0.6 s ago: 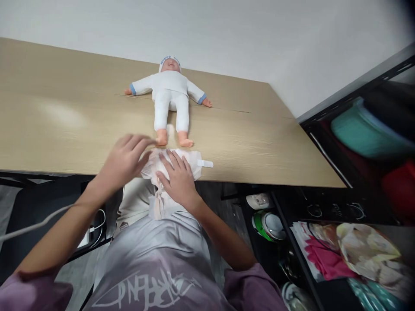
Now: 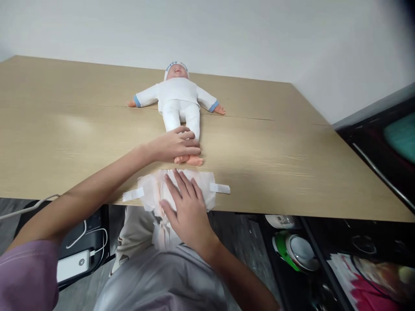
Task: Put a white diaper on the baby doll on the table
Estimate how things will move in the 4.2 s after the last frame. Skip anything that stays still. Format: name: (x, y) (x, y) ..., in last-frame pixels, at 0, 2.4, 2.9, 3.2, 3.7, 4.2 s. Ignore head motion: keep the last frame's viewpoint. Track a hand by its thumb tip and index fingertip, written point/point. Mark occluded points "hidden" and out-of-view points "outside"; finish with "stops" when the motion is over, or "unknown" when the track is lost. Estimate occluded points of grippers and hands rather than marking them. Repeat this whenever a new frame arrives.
white diaper: (169, 200) hidden (171, 137) stops
baby doll in white clothes: (179, 104) (184, 79) (167, 83) (173, 95) (173, 102) (171, 122)
left hand: (191, 155)/(193, 157) (197, 96)/(195, 85) (195, 120)/(197, 109) (167, 135)/(173, 123) (143, 146)/(162, 143) (154, 149)/(160, 144)

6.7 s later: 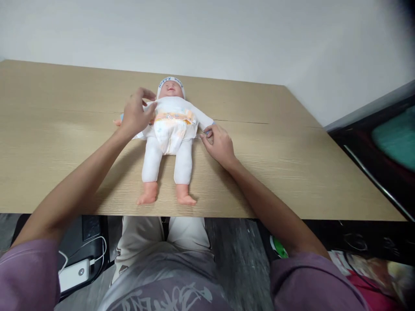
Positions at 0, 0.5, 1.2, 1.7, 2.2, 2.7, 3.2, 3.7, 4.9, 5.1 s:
white diaper: (171, 130) (172, 142) (170, 138) (171, 139) (169, 133) (166, 133) (159, 138) (165, 138) stops
left hand: (159, 104)/(155, 99) (194, 133)/(193, 125) (191, 135)/(194, 117) (189, 135)/(193, 108) (158, 117)/(151, 120) (144, 122)/(142, 125) (138, 125)/(130, 131) (154, 106)/(152, 114) (160, 114)/(153, 111) (161, 132)/(160, 133)
right hand: (202, 135)/(204, 133) (198, 139)/(207, 137) (188, 119)/(197, 127) (185, 136)/(178, 121) (186, 137)/(177, 120) (177, 130)/(169, 121) (149, 131)/(147, 113) (155, 119)/(149, 102) (165, 111)/(156, 100) (165, 129)/(168, 130)

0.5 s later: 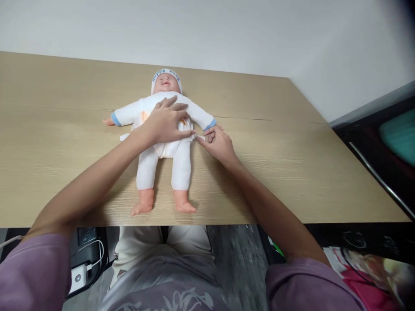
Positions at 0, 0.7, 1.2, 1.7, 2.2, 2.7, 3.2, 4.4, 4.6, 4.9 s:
white diaper: (169, 143) (167, 139) (167, 141) (165, 135) (162, 134) (155, 139) (160, 139) (161, 137) (157, 138) (166, 137)
left hand: (192, 133)/(191, 123) (189, 135)/(192, 115) (187, 134)/(191, 105) (153, 116)/(144, 118) (137, 121)/(135, 124) (130, 124)/(121, 132) (147, 103)/(145, 112) (154, 112)/(147, 108) (156, 134)/(155, 134) (161, 163)/(153, 162)
right hand: (197, 138)/(206, 136) (186, 118)/(196, 126) (182, 138)/(175, 120) (184, 139)/(173, 118) (173, 132)/(165, 121) (142, 132)/(140, 110) (149, 118)/(141, 98) (160, 109)/(150, 96) (159, 131)/(163, 133) (178, 167)/(177, 166)

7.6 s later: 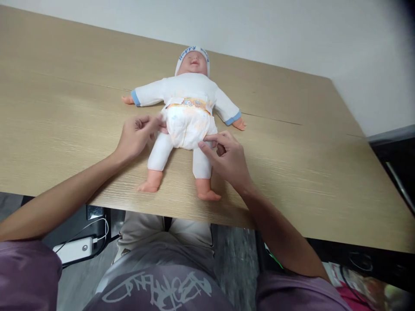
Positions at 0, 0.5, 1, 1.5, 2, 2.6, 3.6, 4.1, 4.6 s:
white diaper: (187, 124) (187, 124) (198, 128) outside (194, 285) (198, 285) (202, 286) (203, 264) (205, 241)
baby doll in white clothes: (189, 109) (188, 109) (194, 115) outside (176, 299) outside outside outside outside
left hand: (165, 116)/(163, 129) (164, 101)/(149, 95) (165, 109)/(147, 108) (133, 310)/(131, 294) (137, 309)/(128, 278) (190, 296)/(186, 283) (210, 277)/(212, 255) (224, 297)/(227, 277) outside
right hand: (200, 141)/(202, 143) (216, 118)/(227, 102) (214, 113)/(215, 109) (217, 259)/(208, 232) (203, 251)/(199, 245) (213, 228)/(209, 224) (209, 287)/(220, 302) unknown

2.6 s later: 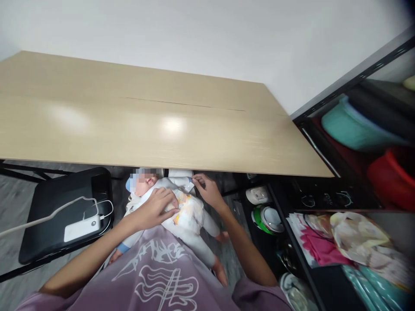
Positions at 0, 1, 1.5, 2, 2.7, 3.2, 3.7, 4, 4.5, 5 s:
white diaper: (186, 215) (193, 231) (193, 216) (193, 200) (189, 197) (184, 192) (188, 202) (191, 208) stops
baby doll in white clothes: (173, 207) (173, 207) (173, 210) (166, 214) (167, 219) (165, 218) (168, 217) (168, 217) (164, 220) (157, 226)
left hand: (178, 210)/(176, 208) (197, 218)/(197, 204) (202, 212)/(203, 201) (184, 225)/(189, 210) (181, 233)/(187, 217) (187, 235)/(194, 217) (190, 235)/(197, 217) (190, 236)/(195, 218) (170, 230)/(176, 217) (132, 232)/(121, 220)
right hand: (193, 180)/(192, 181) (196, 222)/(205, 232) unknown

